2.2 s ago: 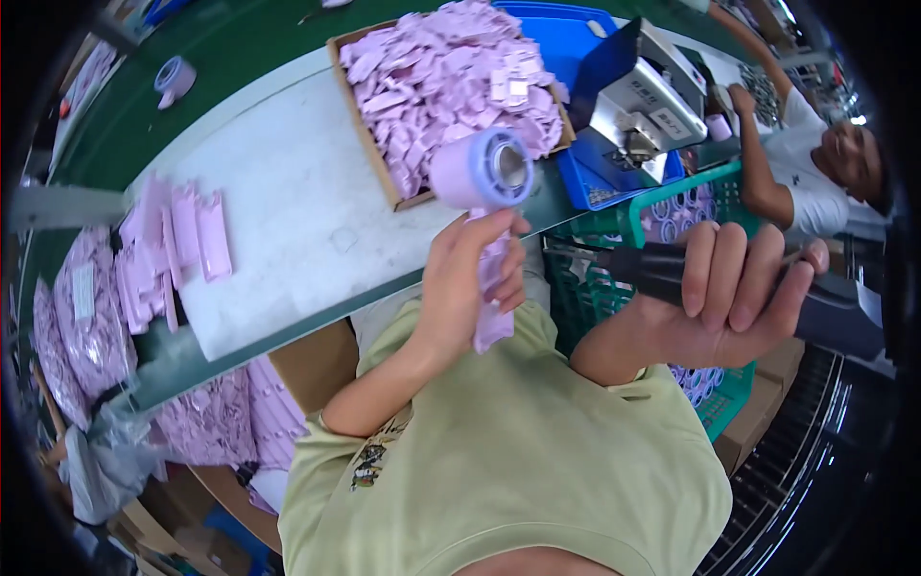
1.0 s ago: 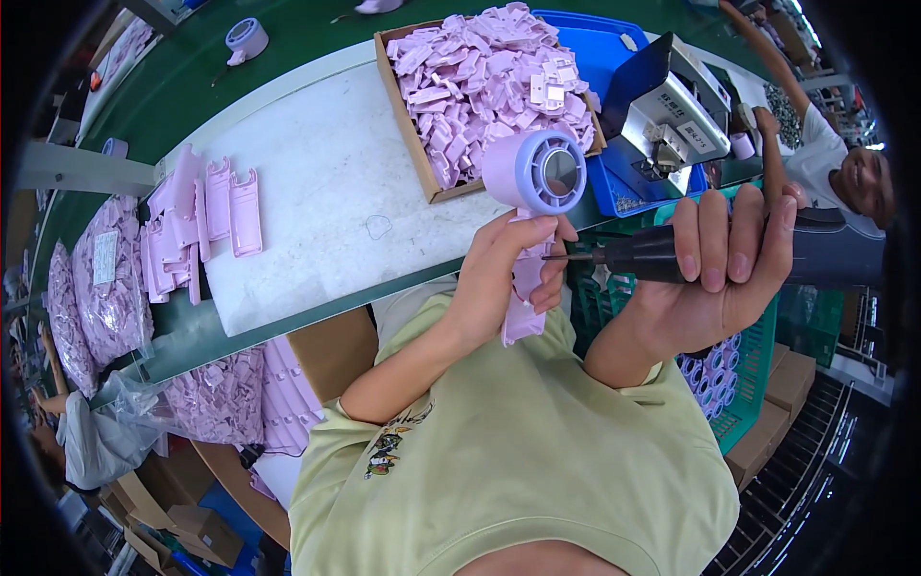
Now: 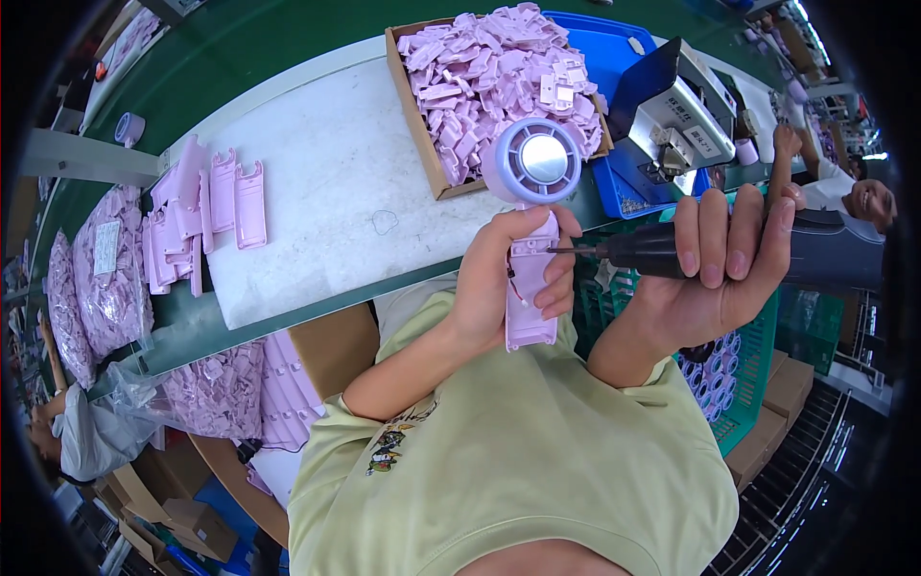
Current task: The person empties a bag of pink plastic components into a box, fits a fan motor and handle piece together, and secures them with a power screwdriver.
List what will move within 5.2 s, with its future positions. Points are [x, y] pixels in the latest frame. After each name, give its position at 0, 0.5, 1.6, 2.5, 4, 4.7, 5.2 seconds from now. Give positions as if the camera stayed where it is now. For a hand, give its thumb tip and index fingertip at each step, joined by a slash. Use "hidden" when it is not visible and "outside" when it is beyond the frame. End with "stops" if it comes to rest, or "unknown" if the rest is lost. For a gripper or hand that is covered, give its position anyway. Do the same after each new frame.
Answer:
black power screwdriver: [755, 249] [765, 255] [768, 258] [737, 293] [738, 92] stops
pink handheld fan assembly: [532, 210] [523, 219] [534, 224] [532, 219] outside stops
pink fan handle shell: [250, 207] [250, 207] [250, 207] [250, 207] [277, 175] [544, 325] [596, 331]
round lilac fan motor head: hidden hidden hidden hidden hidden [679, 225] [687, 278]
left hand: [529, 205]/[575, 232] [539, 223]/[561, 238] [555, 232]/[565, 244] [549, 220]/[566, 238] [289, 190]/[258, 159] [564, 338]/[566, 326] [616, 332]/[611, 334]
right hand: [794, 222]/[788, 145] [802, 228]/[806, 206] [808, 235]/[811, 211] [776, 278]/[772, 256] [674, 223]/[739, 211] [671, 237]/[699, 222] [685, 316]/[715, 271]

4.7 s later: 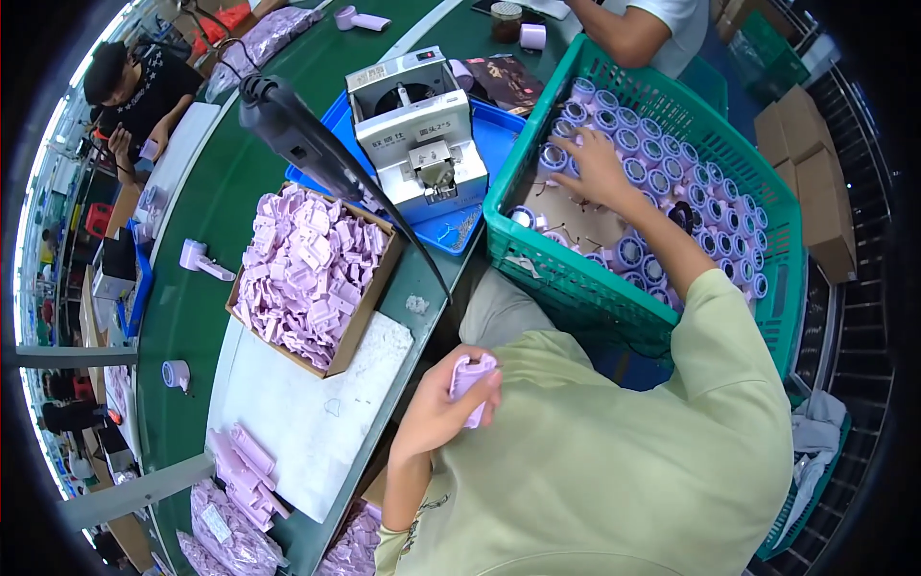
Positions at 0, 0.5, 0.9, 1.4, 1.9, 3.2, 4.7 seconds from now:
black power screwdriver: [299, 140] [299, 140] [299, 140] [299, 140] [299, 140] [299, 140] [421, 100]
pink fan handle shell: [469, 389] [509, 356] [440, 412] [352, 454] [308, 453] [330, 476] [344, 460]
round lilac fan motor head: [555, 157] [523, 253] [414, 347] [342, 381] [290, 395] [313, 388] [333, 380]
left hand: [496, 382]/[496, 368] [534, 338]/[539, 338] [480, 382]/[486, 373] [422, 439]/[396, 390] [348, 413]/[327, 370] [364, 416]/[355, 376] [342, 413]/[376, 385]
right hand: [560, 173]/[566, 134] [556, 284]/[546, 212] [462, 366]/[422, 331] [400, 435]/[378, 441] [320, 245]/[294, 248] [371, 429]/[349, 428] [411, 87]/[425, 71]

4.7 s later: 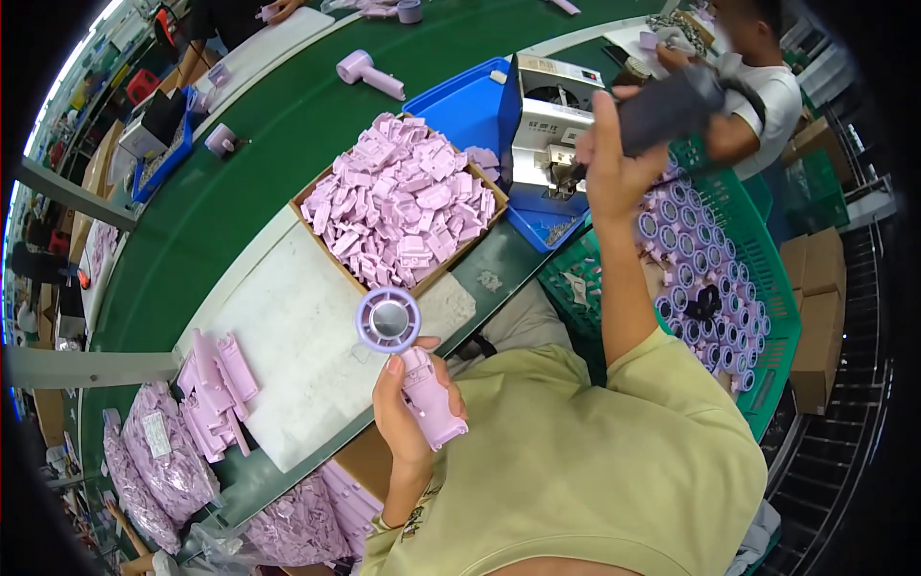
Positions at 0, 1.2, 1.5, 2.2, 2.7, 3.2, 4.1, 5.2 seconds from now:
black power screwdriver: [655, 118] [644, 117] [653, 132] [665, 134] [657, 251] [593, 290] [718, 224] [658, 142]
pink fan handle shell: [430, 402] [455, 373] [452, 378] [472, 360] [485, 348] [495, 350] [313, 316] [342, 148]
round lilac fan motor head: [389, 320] [424, 286] [421, 291] [440, 269] [452, 254] [458, 253] [270, 206] [350, 113]
left hand: [388, 357]/[431, 341] [425, 328]/[461, 314] [423, 333]/[459, 319] unknown
right hand: [608, 97]/[621, 91] [607, 100]/[612, 94] [607, 107]/[611, 106] [630, 105]/[628, 103] [753, 211]/[709, 178] [712, 260]/[645, 234] [771, 227]/[751, 186] [612, 114]/[611, 108]

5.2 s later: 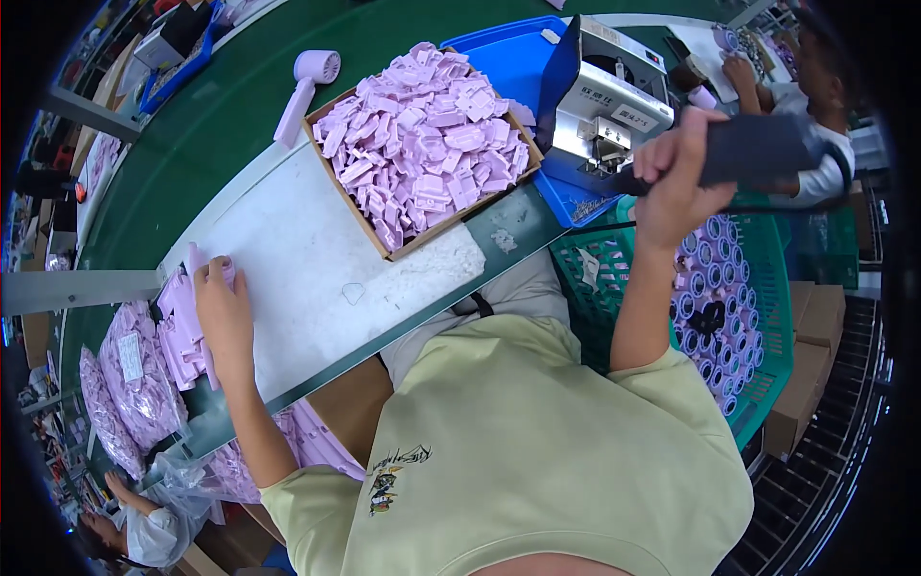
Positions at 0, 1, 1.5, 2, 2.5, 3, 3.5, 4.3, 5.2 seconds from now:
black power screwdriver: [727, 153] [624, 66] [624, 66] [624, 66] [624, 66] [624, 66] [624, 66] [624, 66] [731, 177]
pink fan handle shell: [223, 276] [285, 346] [566, 358] [516, 347] [453, 350] [428, 323] [433, 330] hidden [416, 364]
round lilac fan motor head: hidden [666, 222] [660, 291] [545, 270] [406, 247] [378, 243] [375, 240] [402, 341] [353, 271]
small pink plastic clip: hidden hidden hidden hidden hidden [508, 148] [410, 279] hidden hidden
left hand: [236, 271]/[221, 262] [287, 315]/[269, 292] [600, 346]/[590, 354] [549, 351]/[550, 334] [446, 328]/[462, 272] [428, 312]/[431, 251] [430, 304]/[418, 246] [438, 389]/[461, 294] [391, 298]/[414, 297]
right hand: [682, 107]/[681, 101] [667, 227]/[670, 202] [694, 295]/[700, 253] [565, 312]/[560, 266] [482, 340]/[460, 329] [503, 165]/[514, 140] [447, 305]/[418, 281] [449, 356]/[445, 363] [695, 119]/[710, 104]

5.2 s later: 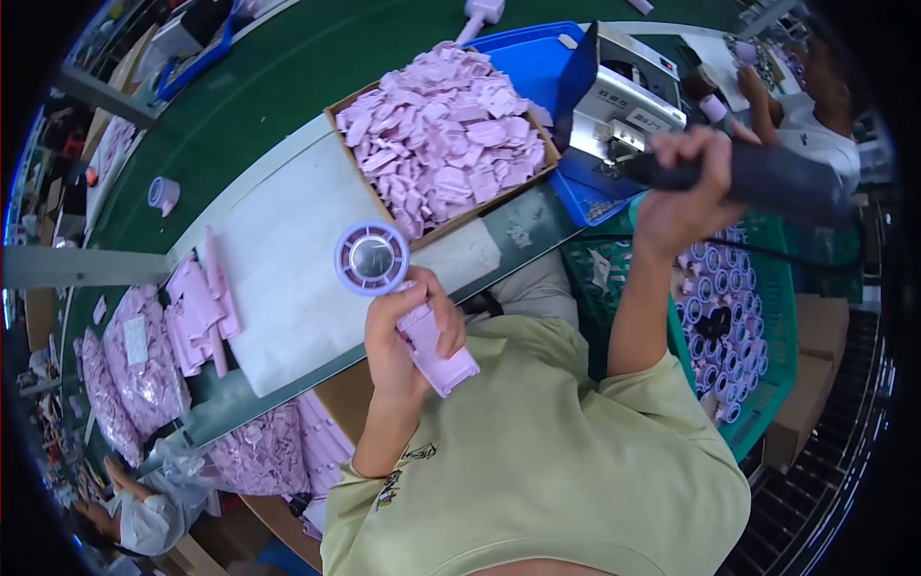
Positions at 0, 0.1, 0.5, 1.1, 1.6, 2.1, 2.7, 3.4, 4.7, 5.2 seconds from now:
black power screwdriver: [741, 173] [758, 192] [738, 136] [731, 221] [729, 155] [734, 151] [677, 274] [612, 302] [603, 337] [607, 341]
pink fan handle shell: [435, 350] [444, 352] [469, 343] [496, 328] [490, 336] [493, 328] [497, 318] [492, 330] [482, 334] [487, 340]
round lilac fan motor head: [371, 258] [390, 262] [432, 252] [478, 228] [470, 244] [473, 232] [476, 219] [470, 227] [464, 224] [475, 231]
left hand: [409, 287]/[432, 287] [421, 293]/[442, 295] [452, 289]/[472, 297] [511, 262]/[528, 276] [499, 276]/[516, 288] unknown
right hand: [707, 120]/[721, 106] [733, 146]/[745, 132] [702, 102]/[712, 94] [764, 176]/[763, 155] [707, 111]/[709, 103] [710, 112]/[715, 103] [784, 247]/[763, 216] [707, 288]/[683, 242] [716, 334]/[701, 280] [709, 329]/[690, 280]

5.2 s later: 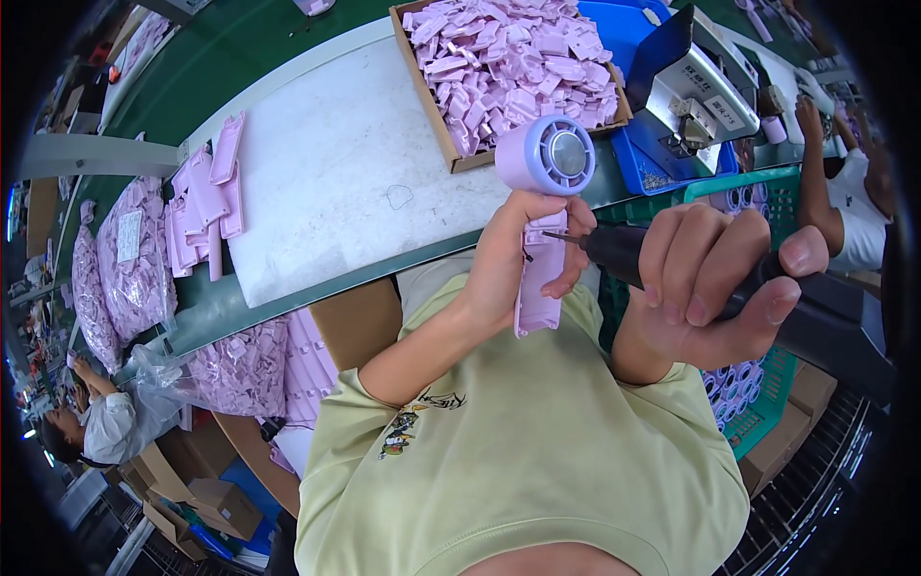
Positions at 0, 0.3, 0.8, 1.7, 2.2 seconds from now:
black power screwdriver: [748, 288] [742, 285] [846, 290] [747, 69] [747, 69]
pink fan handle shell: [541, 276] [543, 275] [344, 114] outside outside
round lilac fan motor head: [545, 157] [544, 151] outside outside outside
round lilac fan motor head: [314, 4] [314, 4] [314, 4] [383, 5] [510, 168]
left hand: [550, 193]/[586, 224] [552, 202]/[582, 219] [393, 57]/[411, 70] [397, 43]/outside [375, 210]/[379, 184]
right hand: [795, 318]/[796, 258] [787, 336]/[783, 282] [840, 302]/[837, 256] [665, 195]/[736, 173] [533, 178]/[534, 112]

